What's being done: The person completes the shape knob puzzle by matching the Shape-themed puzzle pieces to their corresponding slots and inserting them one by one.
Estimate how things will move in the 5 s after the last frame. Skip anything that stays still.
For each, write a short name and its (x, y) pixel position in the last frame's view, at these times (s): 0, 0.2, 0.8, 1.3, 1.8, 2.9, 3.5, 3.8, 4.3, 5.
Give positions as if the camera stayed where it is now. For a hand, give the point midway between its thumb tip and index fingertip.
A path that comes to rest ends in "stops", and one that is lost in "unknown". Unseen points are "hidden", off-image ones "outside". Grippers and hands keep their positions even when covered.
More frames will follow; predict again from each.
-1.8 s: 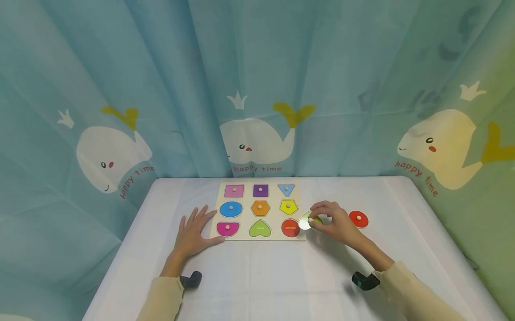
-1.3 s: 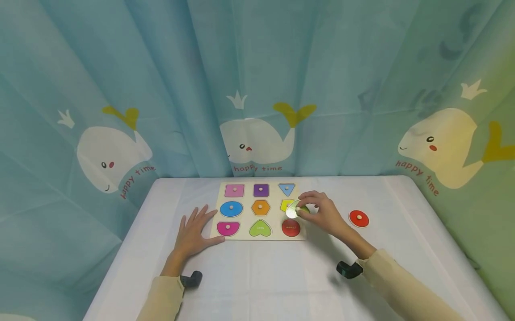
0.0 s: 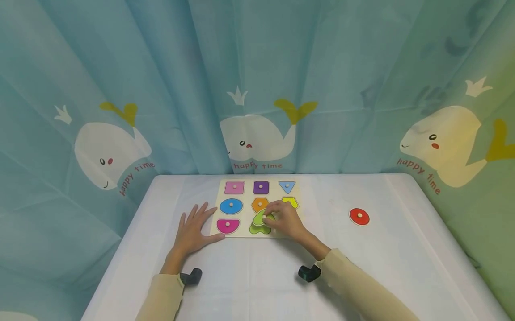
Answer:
right hand: (264, 219) (261, 222) (260, 226) (259, 227) (259, 227) (259, 227) (270, 220) (286, 214) (326, 201) (362, 201)

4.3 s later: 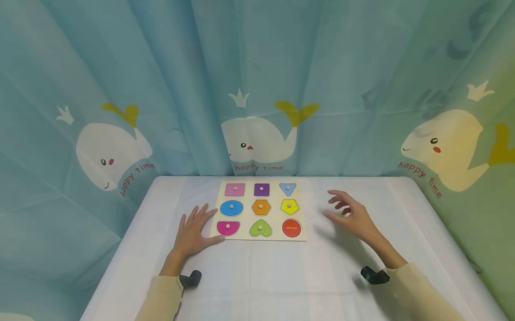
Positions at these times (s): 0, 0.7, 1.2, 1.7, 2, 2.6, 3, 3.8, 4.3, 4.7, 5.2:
red circle puzzle piece: (360, 219) (360, 219) (360, 219) (360, 219) (361, 218) (360, 219) (359, 219) (342, 203) (328, 200) (317, 203) (306, 208)
right hand: (327, 203) (363, 204) (362, 216) (362, 219) (362, 220) (363, 220) (362, 220) (343, 203) (329, 201) (317, 204) (306, 209)

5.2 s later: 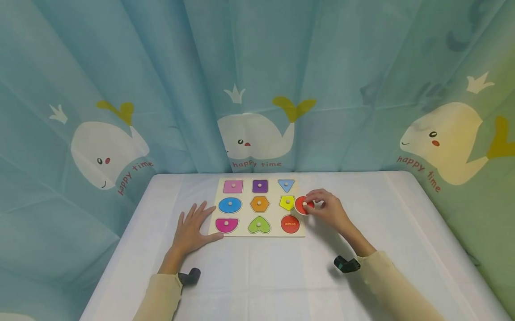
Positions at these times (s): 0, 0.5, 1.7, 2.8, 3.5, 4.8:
red circle puzzle piece: (304, 205) (297, 213) (290, 224) stops
right hand: (304, 205) (298, 213) (291, 225) (290, 225) (290, 226) (314, 181)

